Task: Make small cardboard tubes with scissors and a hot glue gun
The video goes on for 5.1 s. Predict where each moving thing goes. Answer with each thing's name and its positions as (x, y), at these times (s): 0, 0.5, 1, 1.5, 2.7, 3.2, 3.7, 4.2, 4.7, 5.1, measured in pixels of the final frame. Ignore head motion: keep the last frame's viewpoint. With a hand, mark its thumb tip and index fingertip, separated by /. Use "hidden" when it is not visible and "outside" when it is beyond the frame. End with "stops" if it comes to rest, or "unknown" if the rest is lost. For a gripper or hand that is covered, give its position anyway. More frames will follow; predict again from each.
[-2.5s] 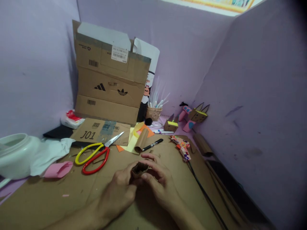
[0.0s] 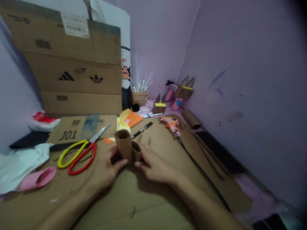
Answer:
longer cardboard tube: (124, 146) (123, 149) (117, 150) (114, 157) (119, 153) (118, 153) (117, 152) stops
black pen: (142, 130) (142, 130) (142, 130) (142, 130) (138, 133) (154, 117) (157, 134) (155, 137) stops
left hand: (129, 159)/(130, 150) (132, 163)/(132, 154) (139, 160)/(137, 155) (137, 159)/(135, 150) (136, 160)/(133, 152) unknown
right hand: (136, 164)/(128, 146) (136, 168)/(132, 159) (140, 163)/(138, 161) (139, 162)/(133, 162) (141, 124)/(145, 126) (156, 111)/(156, 120) (154, 133)/(152, 139) (150, 138)/(148, 142) stops

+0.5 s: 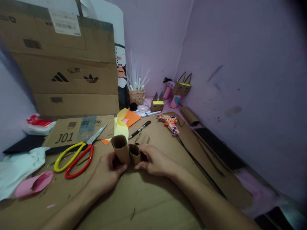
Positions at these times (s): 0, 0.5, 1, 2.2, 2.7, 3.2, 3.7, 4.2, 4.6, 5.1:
black pen: (140, 130) (140, 130) (140, 130) (137, 133) (152, 116) (154, 133) (153, 136) stops
left hand: (130, 164)/(131, 155) (138, 160)/(136, 155) (136, 159)/(134, 150) (135, 161)/(131, 153) unknown
right hand: (135, 169)/(131, 159) (139, 163)/(137, 162) (138, 163)/(132, 163) (139, 123)/(143, 126) (153, 110)/(153, 119) (151, 133)/(150, 139) (148, 138)/(146, 142) stops

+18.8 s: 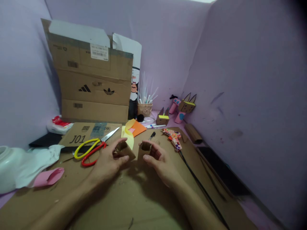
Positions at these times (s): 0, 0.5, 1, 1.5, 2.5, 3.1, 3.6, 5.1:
short cardboard tube: (124, 153) (129, 158) (129, 159) (133, 156) (129, 159) (130, 158) (122, 148) (122, 148)
longer cardboard tube: (144, 153) (141, 158) (141, 158) (143, 157) (140, 159) (140, 159) (141, 156) (148, 155)
left hand: (130, 156)/(127, 139) (131, 166)/(134, 159) (132, 168)/(133, 160) (138, 158)/(137, 154) (137, 158)/(134, 160) (137, 159)/(135, 158) (136, 163)/(133, 143) unknown
right hand: (142, 159)/(142, 144) (137, 168)/(134, 155) (137, 167)/(135, 156) (139, 161)/(136, 155) (137, 160)/(133, 155) (136, 162)/(133, 156) (141, 160)/(145, 149) (138, 161)/(143, 154)

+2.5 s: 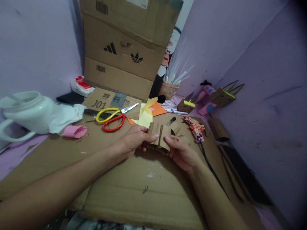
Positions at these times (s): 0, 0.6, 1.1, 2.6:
short cardboard tube: (153, 135) (154, 134) (147, 122) (147, 122)
longer cardboard tube: (165, 139) (165, 139) (168, 135) (177, 137)
left hand: (164, 137)/(157, 138) (163, 137)/(156, 136) (163, 141)/(160, 120) unknown
right hand: (164, 138)/(156, 133) (162, 140)/(156, 134) (169, 139)/(172, 130) (166, 140)/(170, 134)

